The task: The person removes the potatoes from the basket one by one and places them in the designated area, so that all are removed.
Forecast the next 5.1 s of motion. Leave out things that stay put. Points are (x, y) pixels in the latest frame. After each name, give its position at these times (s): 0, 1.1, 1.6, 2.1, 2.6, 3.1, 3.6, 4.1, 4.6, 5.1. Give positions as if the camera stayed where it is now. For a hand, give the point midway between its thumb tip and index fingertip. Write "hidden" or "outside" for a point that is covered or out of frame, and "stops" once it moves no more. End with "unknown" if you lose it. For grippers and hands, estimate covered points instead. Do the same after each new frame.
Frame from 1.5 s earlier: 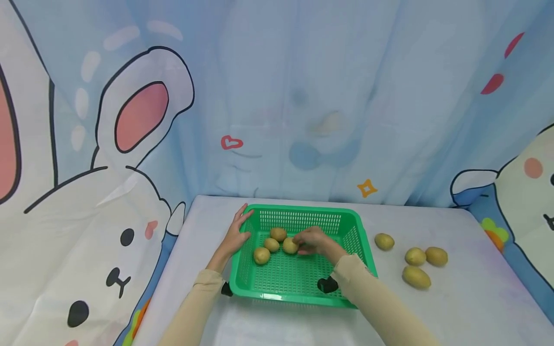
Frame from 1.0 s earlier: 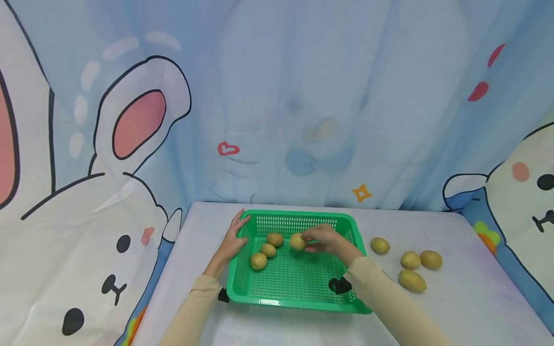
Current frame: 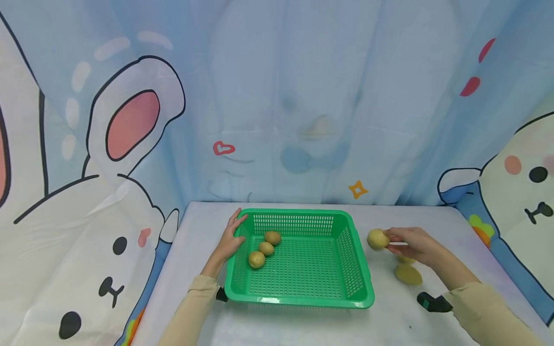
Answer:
yellow potato: (378, 239) (434, 290) (434, 295) stops
right hand: (394, 232) (450, 285) (451, 292) (453, 262) (418, 235) (374, 223) (330, 226) (304, 241) (289, 244) (280, 242)

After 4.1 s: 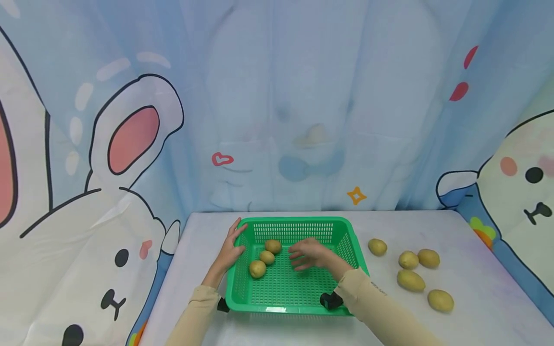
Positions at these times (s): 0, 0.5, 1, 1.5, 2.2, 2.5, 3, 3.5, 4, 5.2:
round yellow potato: (257, 269) (257, 269) (257, 269) (257, 269) (255, 266) (262, 256) (312, 245) (362, 252) (400, 278) (406, 308)
right hand: (305, 248) (289, 252) (281, 250) (274, 258) (273, 258) (281, 249) (328, 238) (378, 246) (416, 272) (423, 301)

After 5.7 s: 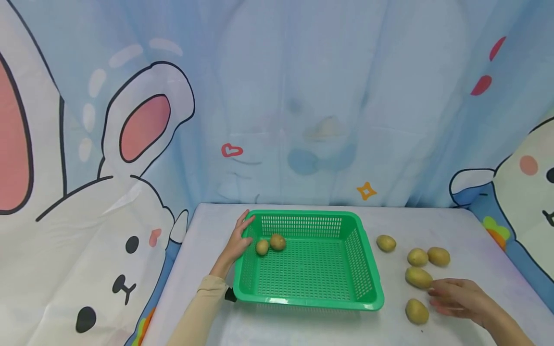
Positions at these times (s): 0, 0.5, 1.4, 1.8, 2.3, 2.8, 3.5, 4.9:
brownish potato: (278, 242) (278, 242) (278, 242) (278, 242) (278, 242) (276, 242) (274, 239) (301, 235)
right hand: (439, 282) (404, 245) (319, 221) (301, 228) (296, 235) (296, 235) (296, 233) (321, 228)

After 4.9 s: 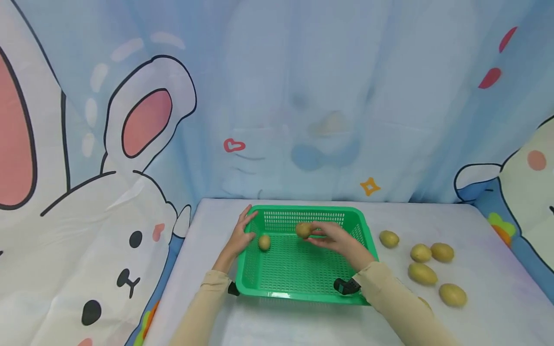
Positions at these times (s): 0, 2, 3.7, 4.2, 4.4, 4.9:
brownish potato: (304, 231) hidden hidden (481, 325) stops

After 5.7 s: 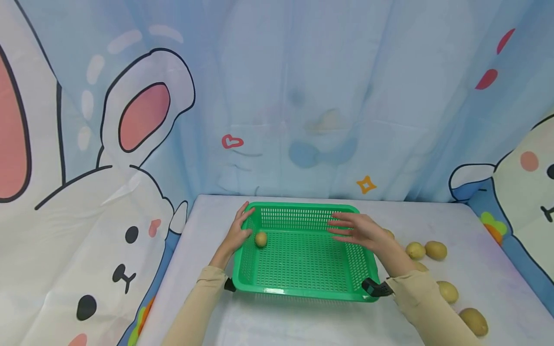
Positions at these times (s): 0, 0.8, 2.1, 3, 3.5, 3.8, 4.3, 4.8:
small yellow potato: (261, 239) (261, 239) (261, 240) (277, 230) (306, 226) (339, 227) (390, 256) (431, 296)
right hand: (348, 213) (297, 217) (278, 231) (296, 224) (325, 218) (358, 220) (411, 249) (445, 299)

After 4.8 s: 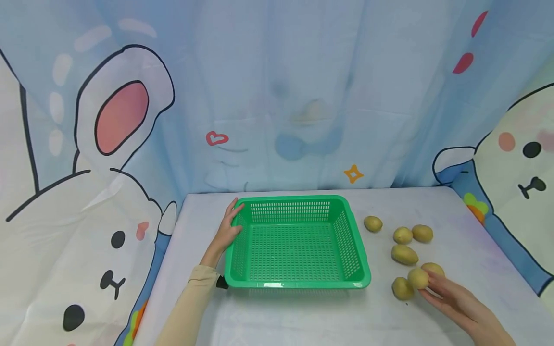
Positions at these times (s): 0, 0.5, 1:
small yellow potato: (418, 279) (429, 295) (424, 295)
right hand: (432, 280) (449, 285) (441, 286)

